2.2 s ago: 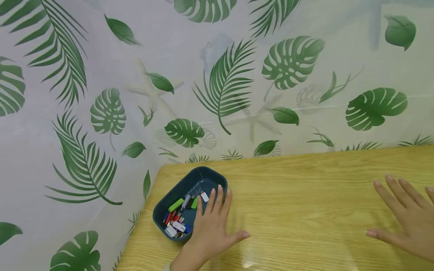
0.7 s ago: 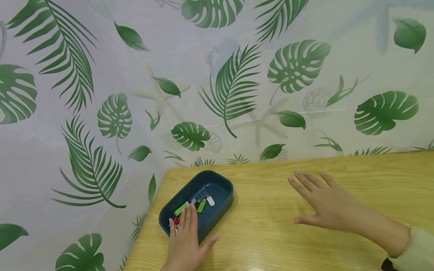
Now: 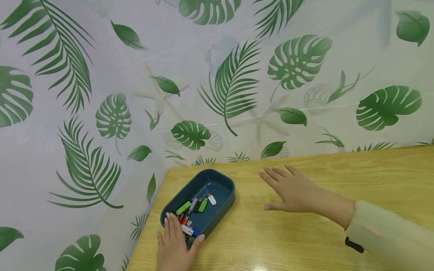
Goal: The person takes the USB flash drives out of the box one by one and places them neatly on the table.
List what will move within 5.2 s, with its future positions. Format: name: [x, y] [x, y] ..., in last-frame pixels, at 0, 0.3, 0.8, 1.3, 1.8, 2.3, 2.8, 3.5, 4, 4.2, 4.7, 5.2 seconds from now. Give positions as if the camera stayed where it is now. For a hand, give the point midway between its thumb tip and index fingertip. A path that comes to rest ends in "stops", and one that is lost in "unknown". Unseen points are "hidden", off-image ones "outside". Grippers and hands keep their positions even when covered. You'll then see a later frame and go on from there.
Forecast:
dark blue plastic box: [198, 205] [198, 205] [198, 205] [197, 207] [197, 207] [201, 207] [209, 207] [230, 209] [245, 210] [251, 210] [268, 210] [285, 211]
left hand: [197, 217] [183, 218] [180, 226] [188, 233] [190, 232] [190, 232] [196, 231] [210, 229] [221, 227] [225, 227] [235, 228] [245, 226]
right hand: [264, 185] [253, 185] [235, 178] [232, 177] [239, 182] [241, 184] [252, 187] [274, 198] [290, 202] [297, 205] [316, 215] [333, 220]

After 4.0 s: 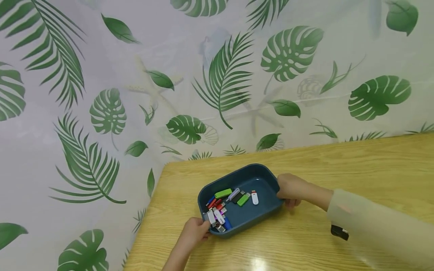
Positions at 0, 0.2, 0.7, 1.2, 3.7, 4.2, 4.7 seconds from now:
dark blue plastic box: [241, 200] [247, 200] [263, 200] [280, 201] [299, 202] stops
left hand: [218, 219] [222, 219] [232, 219] [242, 217] [258, 214] stops
right hand: [284, 192] [292, 194] [310, 203] [326, 207] unknown

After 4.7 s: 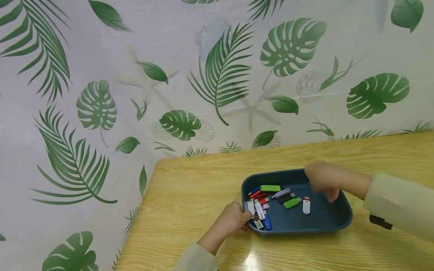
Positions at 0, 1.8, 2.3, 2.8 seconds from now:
right hand: [313, 185] [306, 199] unknown

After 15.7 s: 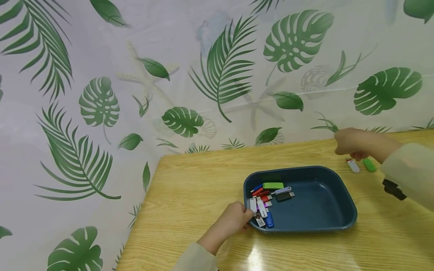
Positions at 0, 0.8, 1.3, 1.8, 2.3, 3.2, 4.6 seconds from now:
silver-gray USB drive: [282, 190] [282, 190] [282, 190] [286, 197] [290, 203] hidden [328, 168]
right hand: [331, 149] [288, 178] [281, 187] unknown

